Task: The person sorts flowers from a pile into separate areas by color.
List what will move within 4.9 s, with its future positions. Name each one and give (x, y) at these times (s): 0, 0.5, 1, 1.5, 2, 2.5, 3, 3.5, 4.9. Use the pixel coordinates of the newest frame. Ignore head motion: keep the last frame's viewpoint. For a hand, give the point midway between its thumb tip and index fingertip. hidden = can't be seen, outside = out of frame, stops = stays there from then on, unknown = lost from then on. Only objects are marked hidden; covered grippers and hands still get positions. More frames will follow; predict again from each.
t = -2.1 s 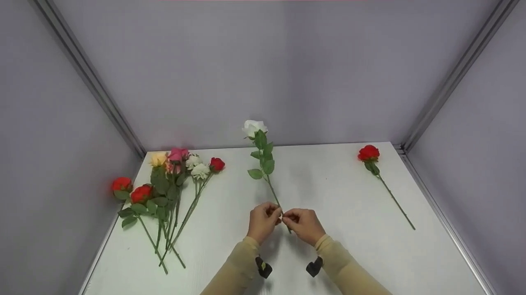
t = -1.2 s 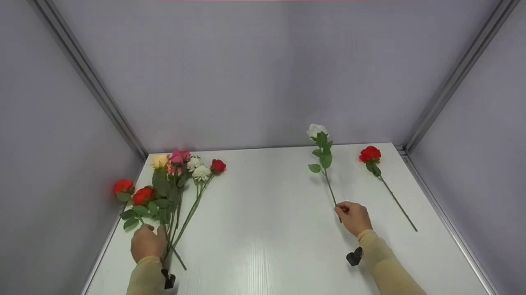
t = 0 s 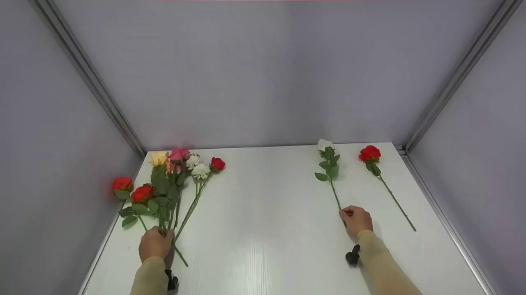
red rose with leafy stem: (158, 216) (158, 216) (158, 215) (157, 215) (166, 199) (227, 189) (270, 193) (281, 193) (392, 169)
left hand: (167, 234) (165, 231) (169, 227) (166, 224) (175, 209) (228, 198) (272, 203) (285, 208) (156, 234)
right hand: (340, 213) (340, 213) (340, 213) (340, 213) (340, 210) (301, 212) (284, 227) (289, 235) (386, 205)

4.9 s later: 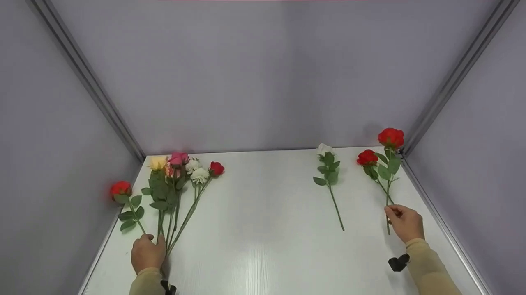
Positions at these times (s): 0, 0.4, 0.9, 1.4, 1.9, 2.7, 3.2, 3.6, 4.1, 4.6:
red rose with leafy stem: (390, 173) (395, 180) (385, 190) (388, 189) stops
small red rose with bare stem: (200, 195) (200, 195) (200, 195) (200, 195) (200, 195) (200, 195) (200, 195) (201, 196) (202, 197) (200, 182)
left hand: (155, 238) (158, 239) (160, 240) (160, 240) (159, 241) (178, 234) (177, 233) (180, 232) (178, 235) (187, 218)
right hand: (384, 209) (391, 212) (384, 219) (394, 220) (401, 222) (384, 213) (378, 213) (375, 215) (375, 217) (362, 214)

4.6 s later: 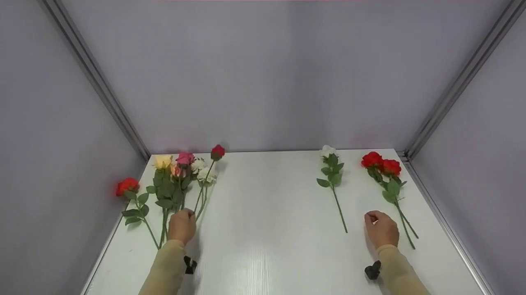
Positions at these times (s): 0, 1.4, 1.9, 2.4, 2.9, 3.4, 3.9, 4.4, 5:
small red rose with bare stem: (205, 181) (309, 177) (374, 168) (395, 179) (394, 183) stops
left hand: (192, 217) (271, 225) (176, 224) (153, 234) (162, 231) (166, 232) (164, 233) stops
right hand: (366, 217) (314, 219) (381, 206) (402, 214) (401, 217) stops

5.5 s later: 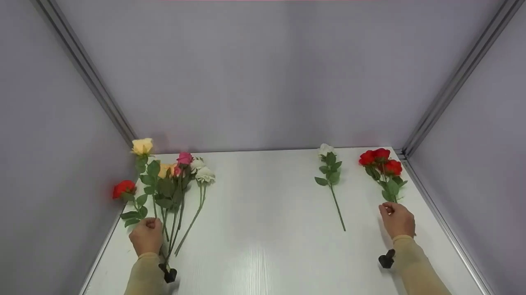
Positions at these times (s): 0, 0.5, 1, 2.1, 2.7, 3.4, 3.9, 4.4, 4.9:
yellow rose: (150, 178) (200, 159) (278, 166) (288, 166) (288, 177) (284, 179) stops
left hand: (156, 221) (206, 204) (273, 219) (215, 220) (147, 239) (153, 242) stops
right hand: (380, 207) (342, 202) (285, 215) (289, 207) (291, 207) (287, 212) stops

